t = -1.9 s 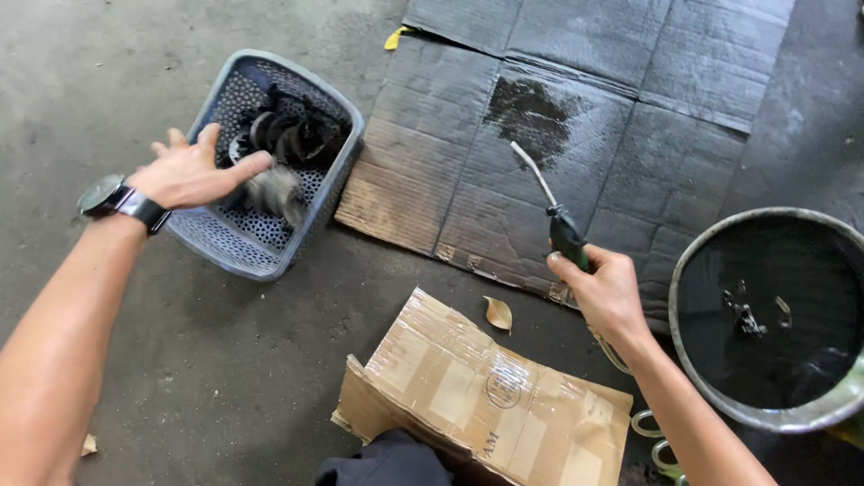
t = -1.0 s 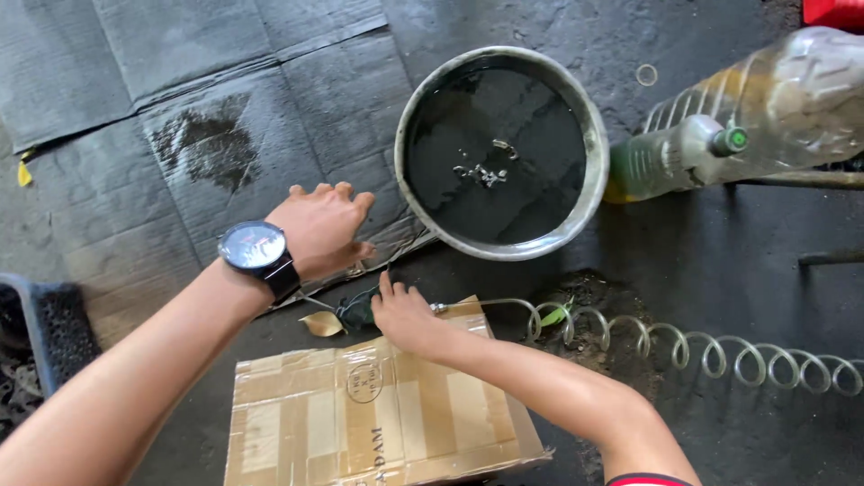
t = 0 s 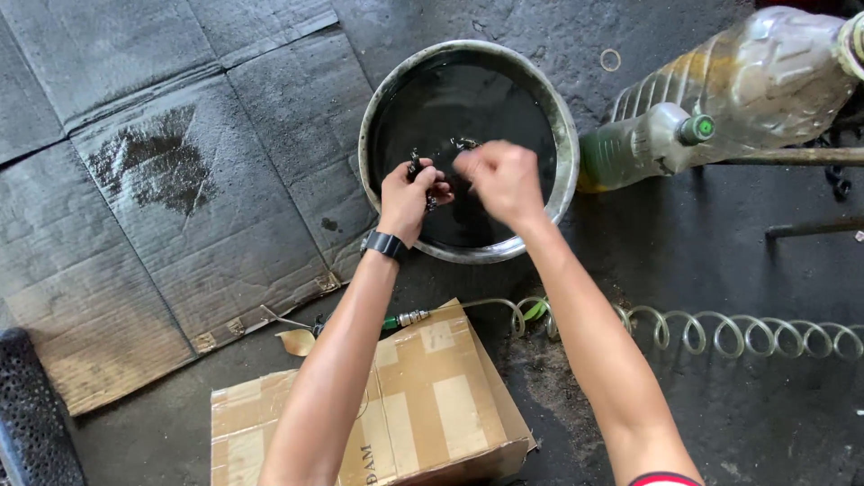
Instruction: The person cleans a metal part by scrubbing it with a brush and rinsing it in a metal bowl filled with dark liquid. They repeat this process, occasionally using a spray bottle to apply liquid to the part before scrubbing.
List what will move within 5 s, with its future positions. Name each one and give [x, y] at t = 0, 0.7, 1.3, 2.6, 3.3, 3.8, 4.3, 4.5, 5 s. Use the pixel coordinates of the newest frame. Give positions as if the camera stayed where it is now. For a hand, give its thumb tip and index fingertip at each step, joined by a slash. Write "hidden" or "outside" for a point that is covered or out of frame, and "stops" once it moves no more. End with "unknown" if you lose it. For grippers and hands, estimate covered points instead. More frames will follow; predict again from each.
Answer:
left hand: [430, 167]/[432, 162] [433, 175]/[432, 168] [434, 172]/[435, 165] [415, 166]/[422, 153] [437, 182]/[436, 172] [427, 173]/[424, 161] [428, 181]/[433, 172] [438, 182]/[445, 174] [434, 182]/[434, 174]
right hand: [455, 171]/[456, 180] [485, 150]/[497, 121] [449, 166]/[447, 158] [444, 196]/[455, 179] [450, 182]/[452, 166] [473, 178]/[498, 167] [508, 179]/[512, 158] [490, 184]/[492, 159] [459, 194]/[462, 185]

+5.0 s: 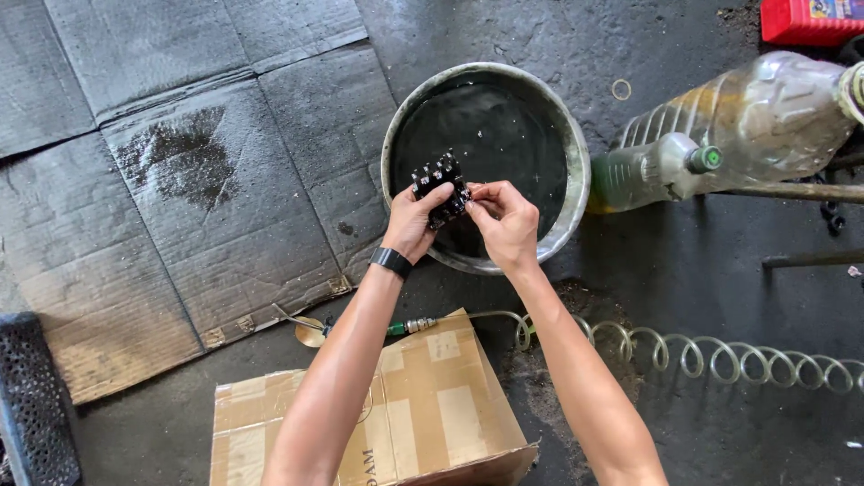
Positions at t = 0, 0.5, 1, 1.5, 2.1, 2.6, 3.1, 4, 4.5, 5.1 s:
left hand: [447, 187]/[447, 181] [441, 183]/[452, 169] [435, 187]/[443, 175] [433, 188]/[441, 175] [437, 190]/[438, 181] [410, 151]/[450, 159] [395, 135]/[455, 144] [386, 155]/[445, 161] [388, 151]/[445, 157] [383, 145]/[443, 150]
right hand: [470, 200]/[474, 192] [470, 210]/[482, 184] [467, 201]/[487, 189] [506, 178]/[511, 168] [464, 176]/[471, 172] [436, 203]/[471, 158] [477, 173]/[497, 136] [490, 211]/[503, 192] [531, 176]/[531, 177] [481, 176]/[484, 160]

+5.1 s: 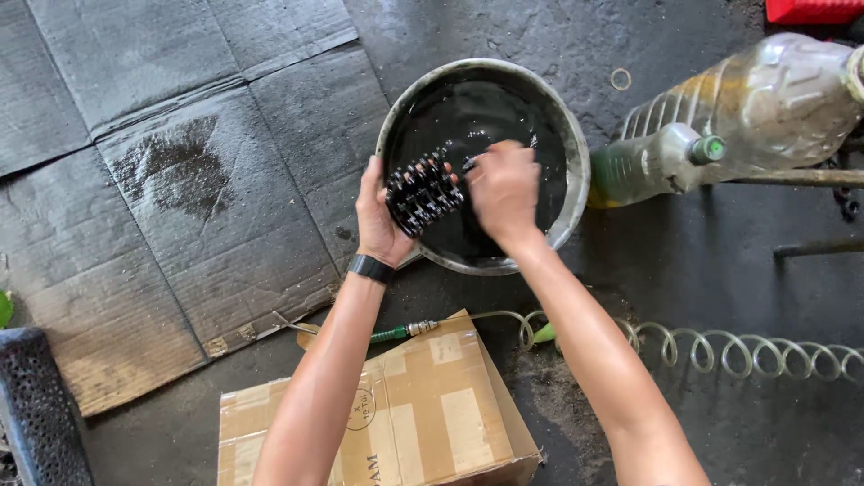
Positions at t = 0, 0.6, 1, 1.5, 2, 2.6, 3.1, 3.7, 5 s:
right hand: [475, 179]/[477, 162] [448, 202]/[449, 183] [447, 204]/[462, 183] [495, 175]/[511, 161] [505, 162]/[522, 145] [498, 202]/[517, 177] [514, 204]/[528, 196] [533, 204]/[544, 198] [467, 177]/[473, 158]

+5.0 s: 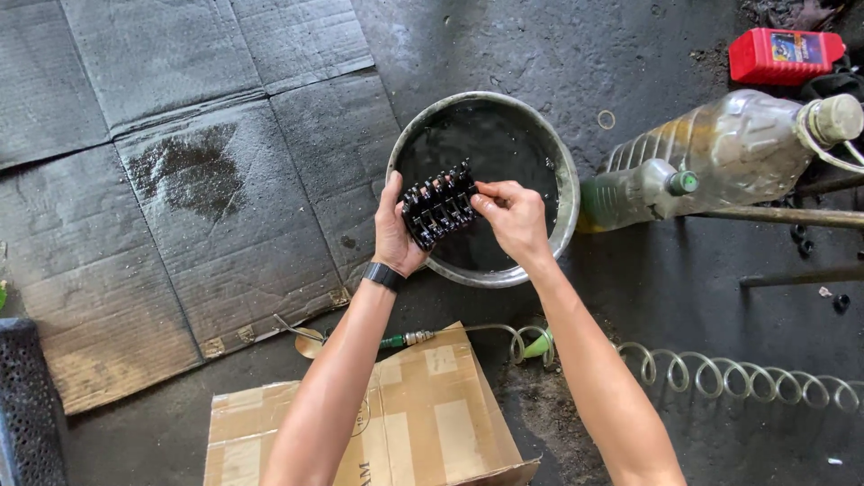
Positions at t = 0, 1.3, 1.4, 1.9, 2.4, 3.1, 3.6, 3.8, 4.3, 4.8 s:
green air blow gun: [387, 342] [387, 342] [387, 342] [387, 342] [387, 342] [387, 342] [387, 342] [387, 342] [348, 349] [356, 317]
stack of curved dark metal parts: [440, 205] [448, 192] [441, 190] [438, 182] [431, 178] [441, 185] [442, 175] [435, 171] [271, 142] [177, 184]
left hand: [392, 172]/[447, 176] [454, 177]/[446, 159] [441, 167]/[440, 156] [443, 169]/[427, 157] [449, 178]/[420, 149] [471, 214]/[440, 151] [470, 196]/[431, 148] [468, 192]/[427, 141] [297, 169]/[251, 105] [213, 205]/[146, 158]
right hand: [474, 199]/[480, 182] [469, 191]/[458, 182] [483, 178]/[466, 181] [434, 207]/[440, 175] [454, 222]/[463, 171] [482, 207]/[488, 186] [488, 190]/[490, 179] [489, 188]/[498, 182] [399, 367]/[402, 353] [383, 328]/[391, 316]

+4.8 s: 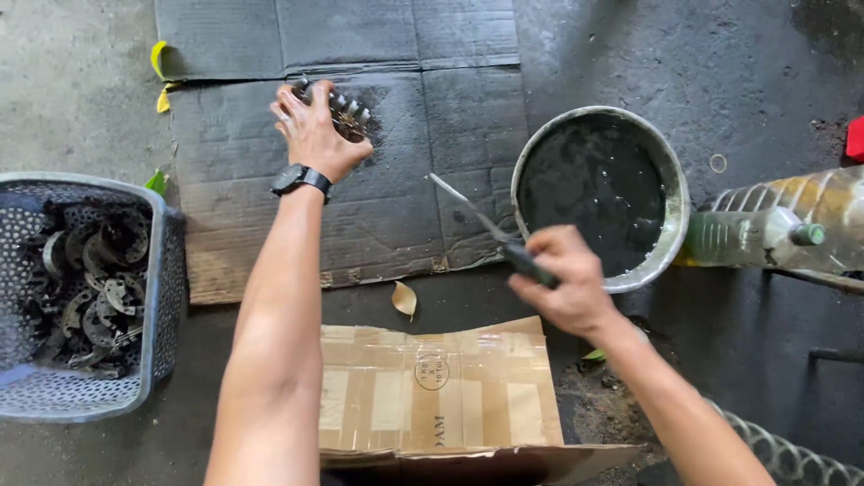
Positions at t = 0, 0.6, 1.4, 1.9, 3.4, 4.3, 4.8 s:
green air blow gun: [521, 259] [460, 201] [454, 166] [437, 171] [463, 183] [461, 211] [458, 214]
stack of curved dark metal parts: [342, 115] [379, 117] [384, 117] [385, 113] [386, 113] [381, 113] [380, 109]
left hand: [362, 143]/[327, 84] [401, 150]/[371, 90] [404, 146]/[376, 88] [409, 150]/[373, 75] [409, 146]/[349, 72] [405, 128]/[339, 87] [403, 115]/[340, 91]
right hand: [517, 282]/[528, 272] [452, 218]/[470, 228] [449, 187]/[459, 205] [436, 190]/[448, 213] [464, 199]/[474, 220] [462, 223]/[485, 227] [463, 227]/[486, 232]

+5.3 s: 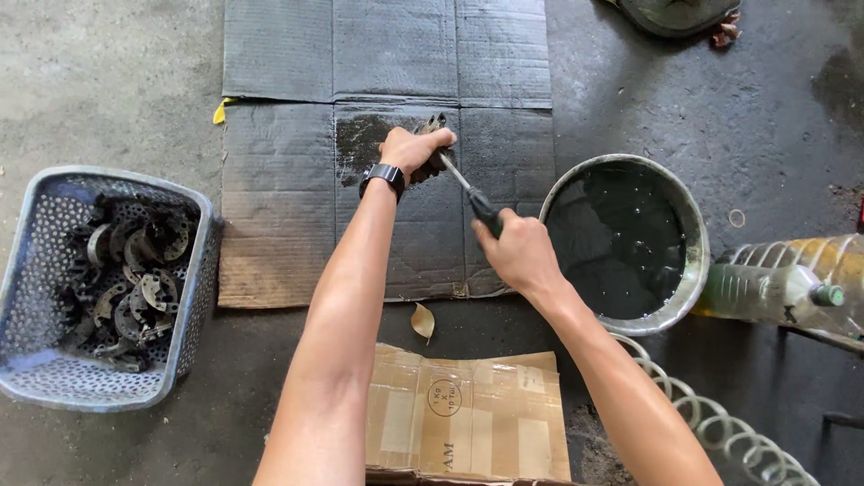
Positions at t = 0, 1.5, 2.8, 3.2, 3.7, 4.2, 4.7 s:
green air blow gun: [483, 211] [497, 217] [498, 212] [487, 215] [486, 206] [478, 228] [471, 192]
stack of curved dark metal parts: [429, 146] [415, 148] [402, 163] [407, 176] [405, 170] [392, 159] [404, 156]
left hand: [452, 138]/[438, 153] [428, 114]/[424, 134] [419, 156]/[398, 140] [421, 171]/[414, 154] [409, 154]/[410, 145] [393, 132]/[396, 142] [400, 136]/[411, 132]
right hand: [474, 223]/[498, 233] [489, 234]/[507, 236] [487, 229]/[506, 235] [479, 231]/[493, 230] [475, 218]/[494, 227] [469, 244]/[486, 249] [463, 205]/[481, 215]

